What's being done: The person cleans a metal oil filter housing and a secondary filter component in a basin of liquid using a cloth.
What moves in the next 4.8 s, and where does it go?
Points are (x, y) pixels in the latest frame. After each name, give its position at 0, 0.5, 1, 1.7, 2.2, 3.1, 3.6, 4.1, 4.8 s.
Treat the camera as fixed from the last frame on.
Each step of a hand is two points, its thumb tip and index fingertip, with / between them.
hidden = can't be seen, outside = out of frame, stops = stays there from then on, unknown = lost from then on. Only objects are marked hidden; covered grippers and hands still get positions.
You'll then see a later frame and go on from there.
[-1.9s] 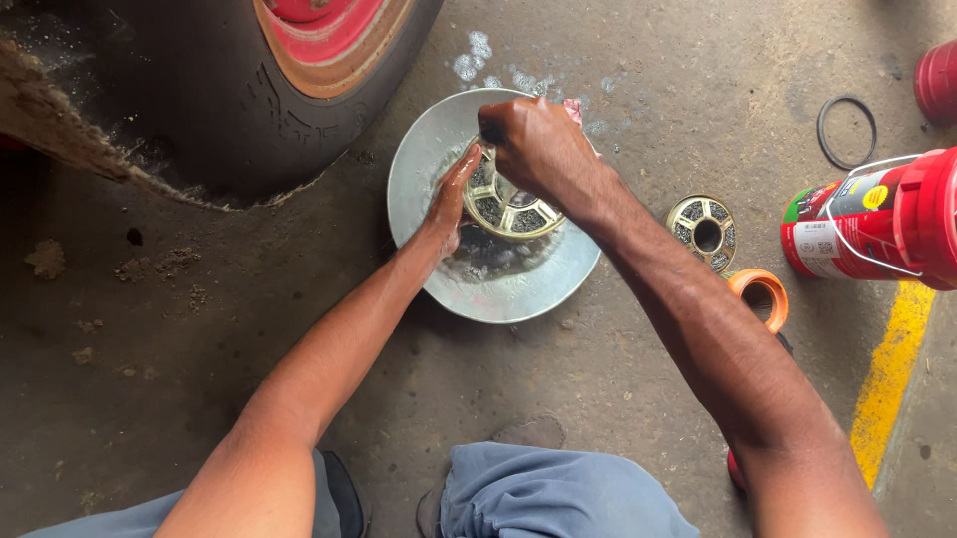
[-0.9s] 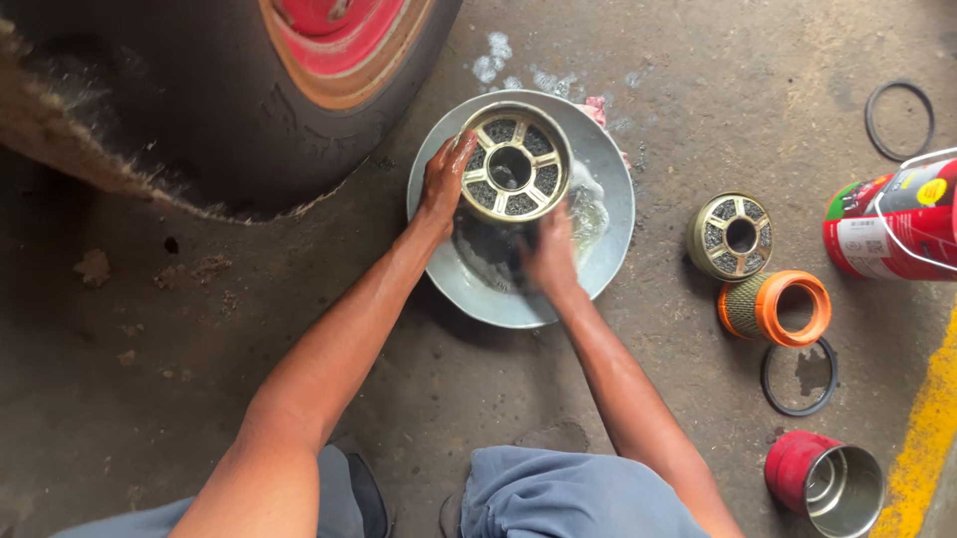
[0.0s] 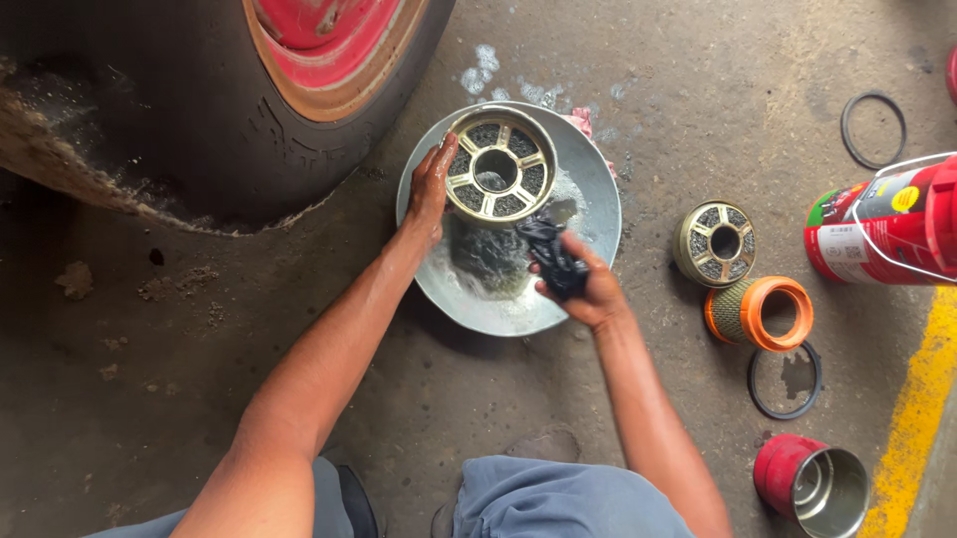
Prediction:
brass-colored metal mesh filter canister: (498, 166) (525, 213) (530, 218) (505, 175) (508, 164) (515, 196) (519, 201) (507, 185) (510, 168)
black cloth: (555, 259) (528, 208) (496, 148) (498, 263) (499, 256) (542, 133) (513, 119) (500, 183) (486, 253)
left hand: (451, 141)/(459, 145) (492, 171)/(484, 165) (498, 170)/(510, 164) (488, 128)/(494, 129) (483, 118)/(492, 113) (484, 151)/(493, 151) (490, 156)/(499, 155) (472, 144)/(480, 139) (472, 129)/(484, 124)
right hand: (564, 244)/(548, 235) (502, 160)/(496, 166) (509, 152)/(505, 156) (509, 251)/(517, 219) (504, 239)/(520, 205) (545, 147)/(521, 136) (527, 132)/(517, 124) (537, 217)/(565, 173) (499, 255)/(497, 220)

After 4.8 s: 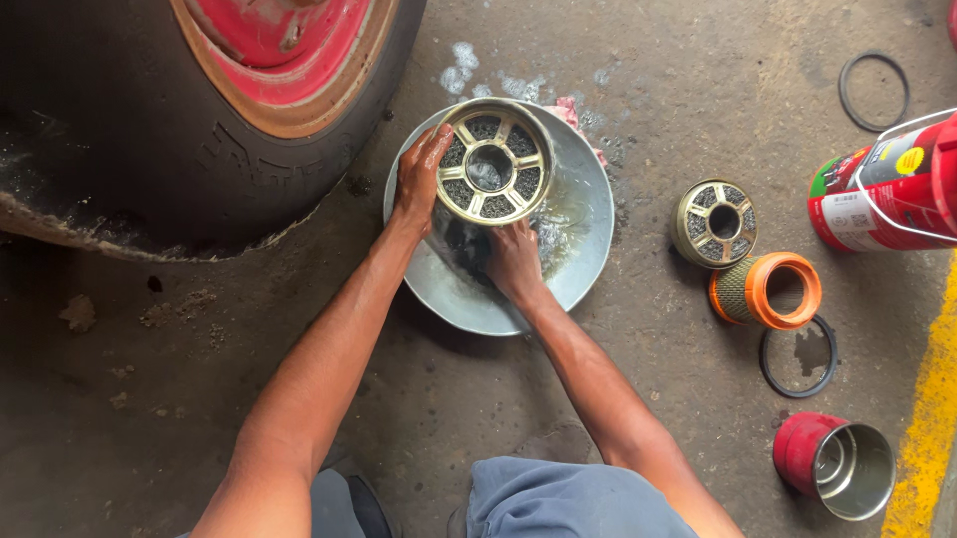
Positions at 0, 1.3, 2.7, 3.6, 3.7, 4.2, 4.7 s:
brass-colored metal mesh filter canister: (490, 164) (504, 193) (478, 165) (482, 181) (481, 182) (477, 175) (478, 166)
black cloth: (478, 251) (502, 99) (509, 257) (537, 216) (540, 211) (556, 187) (516, 241)
left hand: (447, 128)/(461, 122) (467, 157)/(474, 152) (430, 135)/(443, 128) (441, 148)/(450, 143) (442, 148)/(449, 142) (436, 145)/(445, 139) (431, 137)/(446, 136)
right hand: (492, 252)/(486, 217) (513, 105)/(502, 114) (512, 240)/(514, 218) (522, 103)/(518, 115) (518, 102)/(517, 111) (562, 147)/(574, 146) (528, 233)/(527, 204)

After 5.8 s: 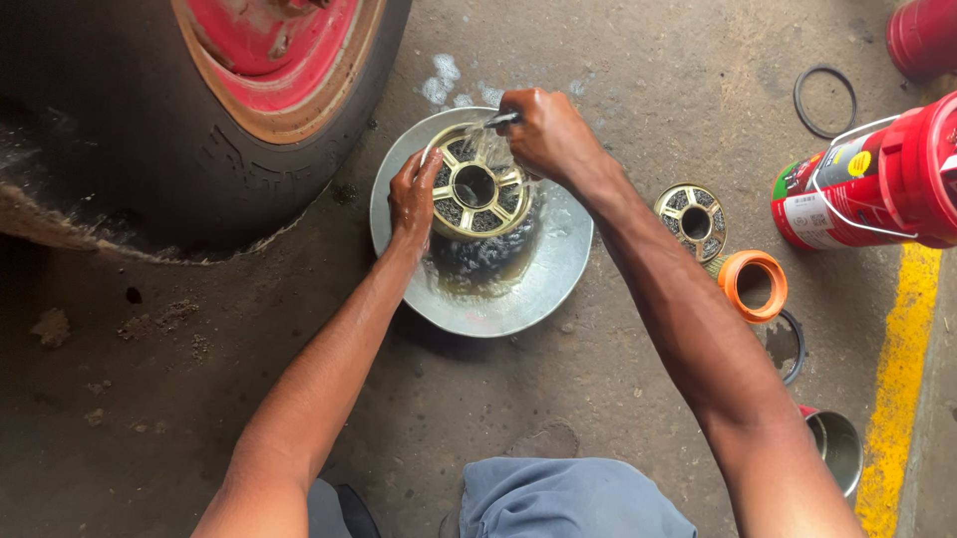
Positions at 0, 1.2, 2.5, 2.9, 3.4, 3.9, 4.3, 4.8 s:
brass-colored metal mesh filter canister: (476, 184) (466, 170) (473, 171) (472, 173) (469, 161) stops
black cloth: (507, 118) (487, 250) (508, 140) (502, 126) (546, 190) (501, 240) (486, 253) (540, 164)
left hand: (434, 151)/(440, 147) (420, 144)/(430, 140) (435, 141)/(435, 134) (438, 142)/(433, 135) (427, 138)/(423, 124) stops
right hand: (513, 127)/(502, 123) (512, 250)/(499, 214) (515, 142)/(499, 142) (507, 133)/(499, 132) (529, 185)/(549, 173) (515, 226)/(517, 206) (490, 245)/(492, 224) (521, 156)/(518, 137)

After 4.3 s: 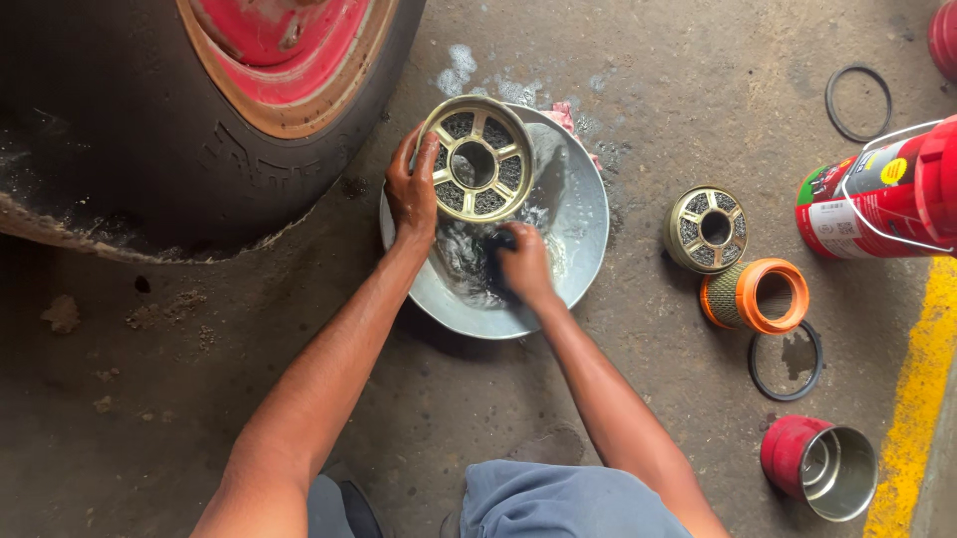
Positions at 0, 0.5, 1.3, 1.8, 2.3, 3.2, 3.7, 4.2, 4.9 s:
black cloth: (493, 254) (550, 172) (535, 125) (488, 258) (487, 247) (520, 167) (492, 164) (554, 189) (532, 205)
right hand: (498, 246)/(501, 225) (530, 163)/(528, 142) (545, 143)/(540, 152) (503, 268)/(506, 221) (492, 227)/(512, 190) (512, 183)/(504, 165) (491, 173)/(496, 171) (546, 188)/(550, 176) (520, 204)/(531, 188)

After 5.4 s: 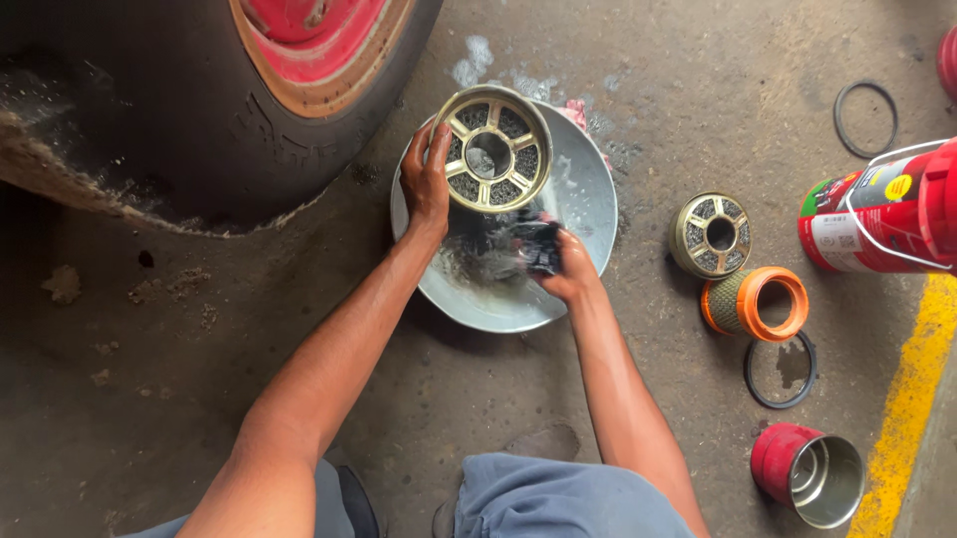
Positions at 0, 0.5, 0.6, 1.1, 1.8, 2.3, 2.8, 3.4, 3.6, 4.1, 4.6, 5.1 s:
brass-colored metal mesh filter canister: (489, 151) (503, 156) (503, 159) (509, 161) (499, 160) (497, 154) (488, 154) (516, 199) (519, 202) (519, 200) (510, 192) (521, 185)
black cloth: (538, 247) (526, 185) (511, 189) (503, 217) (497, 242) (516, 232) (531, 236) (493, 143) (488, 129) (535, 128) (547, 253) (564, 222)
left hand: (439, 128)/(443, 116) (457, 134)/(465, 126) (461, 137)/(469, 128) (467, 142)/(477, 129) (448, 137)/(464, 143) (444, 130)/(459, 128) (434, 131)/(444, 123) (476, 154)/(490, 143) (482, 156)/(499, 148) (486, 158)/(497, 155) (459, 161)/(471, 154) (496, 170)/(495, 163)
right hand: (551, 218)/(532, 216) (514, 178)/(505, 179) (491, 172)/(487, 174) (477, 157)/(471, 156) (503, 225)/(530, 184) (532, 209)/(527, 192) (540, 206)/(531, 204) (498, 143)/(484, 151) (491, 128)/(493, 136) (549, 136)/(541, 149) (574, 212)/(553, 203) (570, 180)/(561, 184)

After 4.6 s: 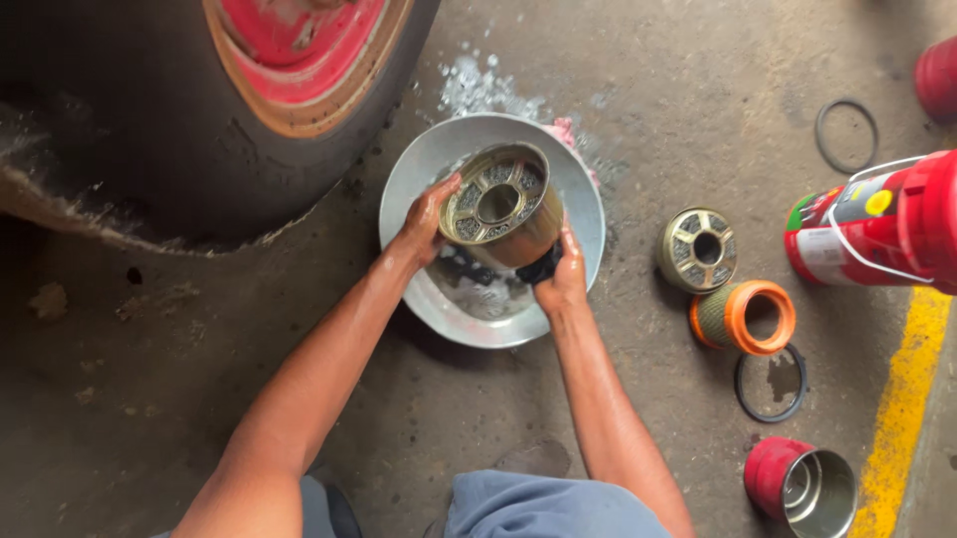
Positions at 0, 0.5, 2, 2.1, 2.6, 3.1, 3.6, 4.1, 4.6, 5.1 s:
brass-colored metal mesh filter canister: (502, 206) (514, 200) (468, 181) (478, 180) (488, 203) (493, 178) (520, 218) (550, 227) (537, 194) (491, 215)
black cloth: (540, 266) (556, 235) (540, 183) (529, 179) (531, 222) (485, 264) hidden hidden hidden (537, 194)
left hand: (452, 176)/(464, 170) (489, 185)/(488, 178) (407, 157)/(428, 154) (421, 153)/(441, 153) (438, 162)/(450, 160) (423, 159)/(455, 156) (471, 193)/(502, 194) (489, 200)/(518, 203) (474, 149)/(512, 153) (452, 163)/(473, 184)
right hand: (566, 226)/(545, 217) (561, 194)/(552, 198) (551, 188)/(548, 176) (525, 190)/(542, 163) (530, 215)/(531, 181) (510, 265)/(510, 230) (542, 225)/(521, 208) (558, 208)/(554, 187) (527, 238)/(519, 227) (537, 209)/(544, 163)

